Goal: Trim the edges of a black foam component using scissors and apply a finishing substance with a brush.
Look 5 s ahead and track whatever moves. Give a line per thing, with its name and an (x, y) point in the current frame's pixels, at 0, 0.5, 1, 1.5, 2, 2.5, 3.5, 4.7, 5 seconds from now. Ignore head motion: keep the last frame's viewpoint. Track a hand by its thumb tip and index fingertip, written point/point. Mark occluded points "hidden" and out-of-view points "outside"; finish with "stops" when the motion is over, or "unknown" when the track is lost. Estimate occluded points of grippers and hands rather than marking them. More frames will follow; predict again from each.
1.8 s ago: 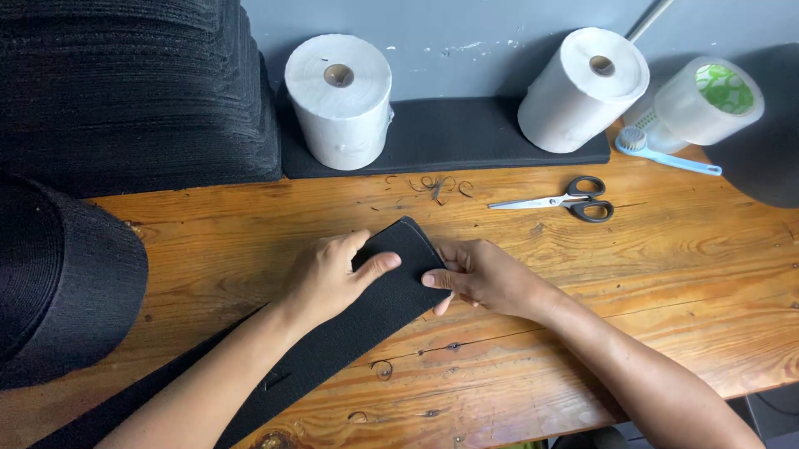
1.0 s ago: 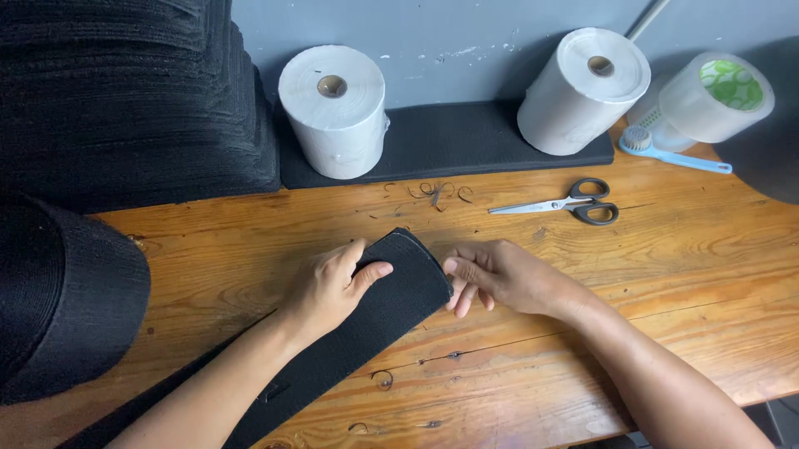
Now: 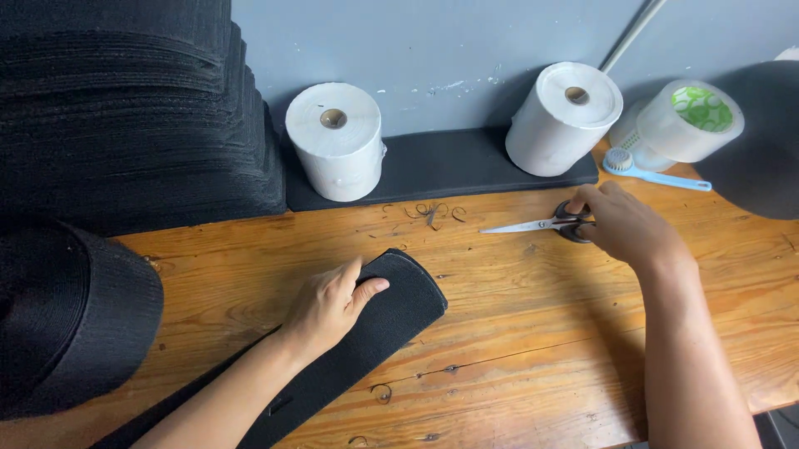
long black foam strip: (325, 369) (322, 371) (319, 371) (313, 361) (299, 358) (300, 362) stops
black-handled scissors: (549, 223) (533, 233) (502, 250) (599, 241) stops
light blue brush: (650, 175) (650, 175) (650, 175) (650, 175) (644, 174) (607, 184) (560, 194) (489, 231) (506, 202)
left hand: (382, 286)/(361, 274) (383, 285)/(363, 271) (376, 285)/(359, 264) (356, 264)/(363, 254) (343, 253)/(353, 250) (343, 255)/(356, 247) (349, 246)/(353, 262) (346, 246)/(349, 262) (345, 245)/(346, 264)
right hand: (586, 232)/(575, 215) (569, 240)/(556, 222) (536, 252)/(522, 236) (540, 234)/(536, 240) (636, 188)/(646, 168) (583, 206)/(585, 203) (559, 212)/(554, 187) (510, 238)/(493, 226) (518, 216)/(510, 196)

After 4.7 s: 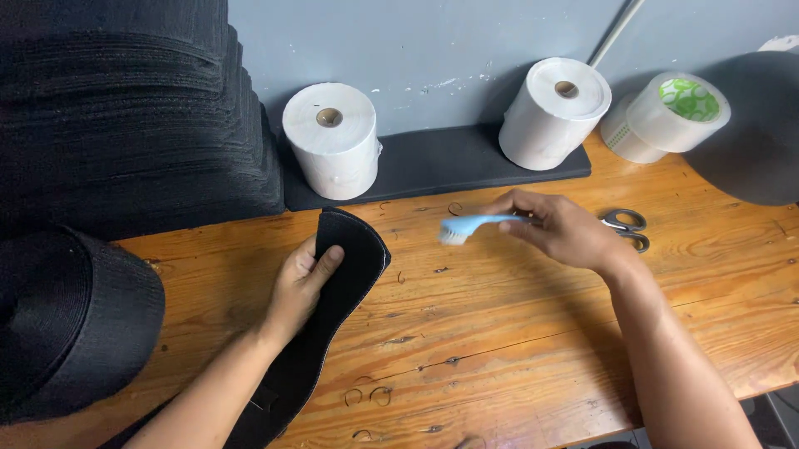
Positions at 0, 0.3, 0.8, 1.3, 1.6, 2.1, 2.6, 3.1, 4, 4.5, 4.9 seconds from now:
long black foam strip: (301, 357) (298, 357) (299, 356) (292, 359) (294, 364) (293, 366) (293, 369) (298, 361) (304, 364) (315, 370) (318, 368)
light blue brush: (484, 222) (500, 194) (451, 215) (418, 252) (368, 298) (467, 433) (484, 402) (488, 345) (497, 379) (456, 219) (474, 203)
left hand: (344, 239)/(347, 255) (343, 238)/(345, 257) (344, 236)/(341, 258) (340, 236)/(337, 258) (338, 235)/(337, 256) (337, 235)/(339, 255) (342, 236)/(341, 255) (342, 246)/(356, 235) (350, 250)/(360, 248) (384, 273)/(363, 266) (387, 275)/(366, 277)
right hand: (505, 228)/(488, 217) (512, 207)/(504, 188) (463, 226)/(457, 215) (429, 252)/(421, 250) (383, 292)/(373, 293) (473, 418)/(463, 423) (490, 388)/(480, 393) (511, 342)/(490, 338) (512, 373)/(498, 382) (464, 221)/(461, 212) (421, 285)/(435, 294)

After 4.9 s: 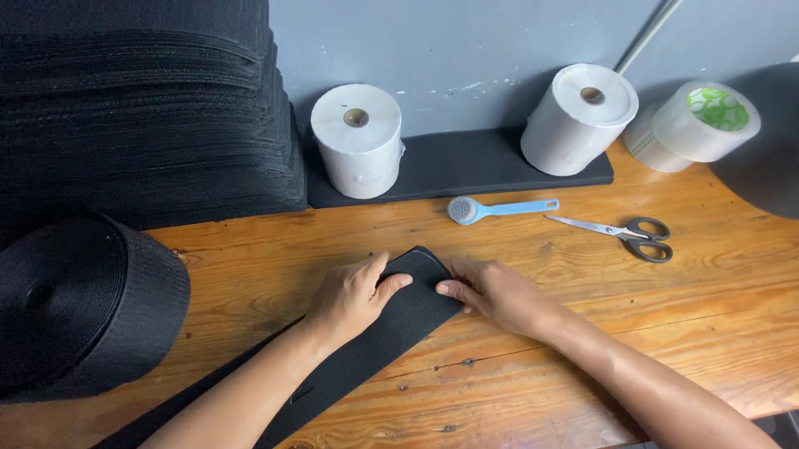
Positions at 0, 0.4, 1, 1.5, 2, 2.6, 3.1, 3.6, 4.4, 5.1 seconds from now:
long black foam strip: (337, 364) (339, 362) (337, 362) (339, 367) (337, 363) (335, 358) (333, 358) (338, 361) (334, 359) (325, 353)
black-handled scissors: (615, 232) (615, 232) (615, 232) (615, 232) (585, 232) (503, 261) (503, 262) (483, 242) (484, 243) (474, 245)
left hand: (407, 276)/(385, 277) (405, 270)/(385, 281) (411, 275)/(387, 277) (407, 279)/(386, 276) (401, 281)/(382, 256) (397, 272)/(381, 263) (396, 271)/(379, 255) (397, 274)/(383, 263) (394, 272)/(376, 273) (381, 261)/(363, 266)
right hand: (440, 288)/(454, 297) (437, 275)/(455, 291) (439, 291)/(458, 309) (482, 265)/(486, 270) (598, 242)/(593, 232) (530, 266)/(531, 245) (539, 265)/(538, 243) (506, 257)/(518, 243) (435, 294)/(452, 315) (504, 263)/(515, 246)

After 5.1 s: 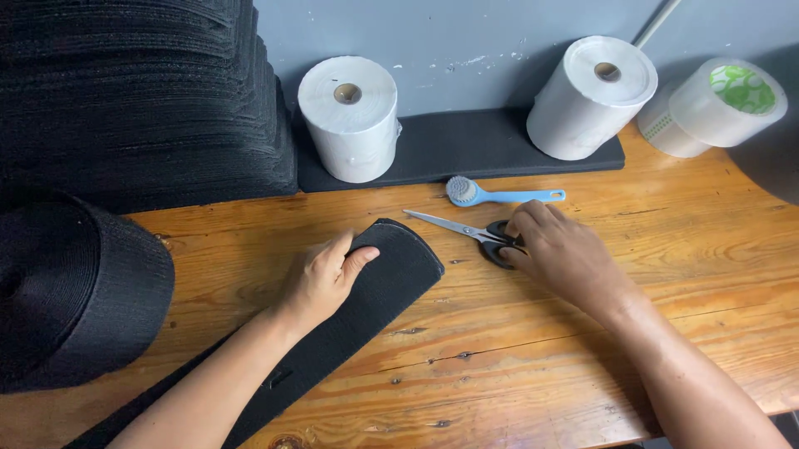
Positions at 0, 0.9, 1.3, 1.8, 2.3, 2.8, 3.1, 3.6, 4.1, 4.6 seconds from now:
black-handled scissors: (474, 233) (466, 215) (475, 230) (461, 283) stops
left hand: (375, 251)/(356, 255) (363, 244)/(349, 250) (363, 237)/(344, 249) (360, 242)/(351, 237) (362, 244)/(347, 234) (361, 245)/(348, 239) (361, 244)/(350, 241) stops
right hand: (505, 253)/(517, 235) (490, 240)/(492, 225) (479, 261)/(481, 264) (471, 336)/(503, 311) (469, 323)/(489, 313) (467, 326)/(499, 313) (468, 326)/(500, 311) (474, 328)/(502, 314) (478, 323)/(491, 324) (470, 330)/(500, 315)

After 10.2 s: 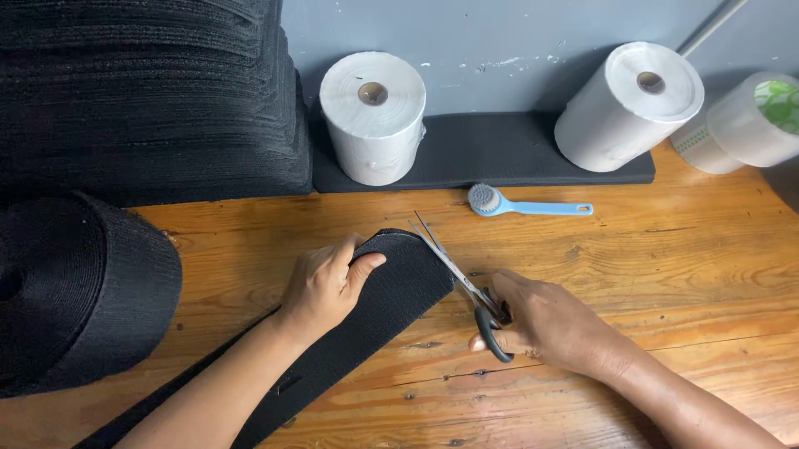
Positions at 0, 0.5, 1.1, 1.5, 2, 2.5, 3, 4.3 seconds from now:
black-handled scissors: (468, 286) (473, 289) (507, 248) stops
left hand: (380, 259)/(365, 252) (379, 260)/(364, 253) (382, 258)/(362, 240) (386, 256)/(362, 262) (383, 248)/(371, 264) (381, 242)/(373, 234) (377, 258)/(402, 242) (389, 249)/(407, 237)
right hand: (471, 347)/(505, 317) (477, 353)/(514, 316) (532, 287)/(551, 254) (502, 273)/(492, 255) (437, 267)/(437, 231) (439, 267)/(449, 253) (436, 264)/(440, 261) (464, 246)/(463, 231)

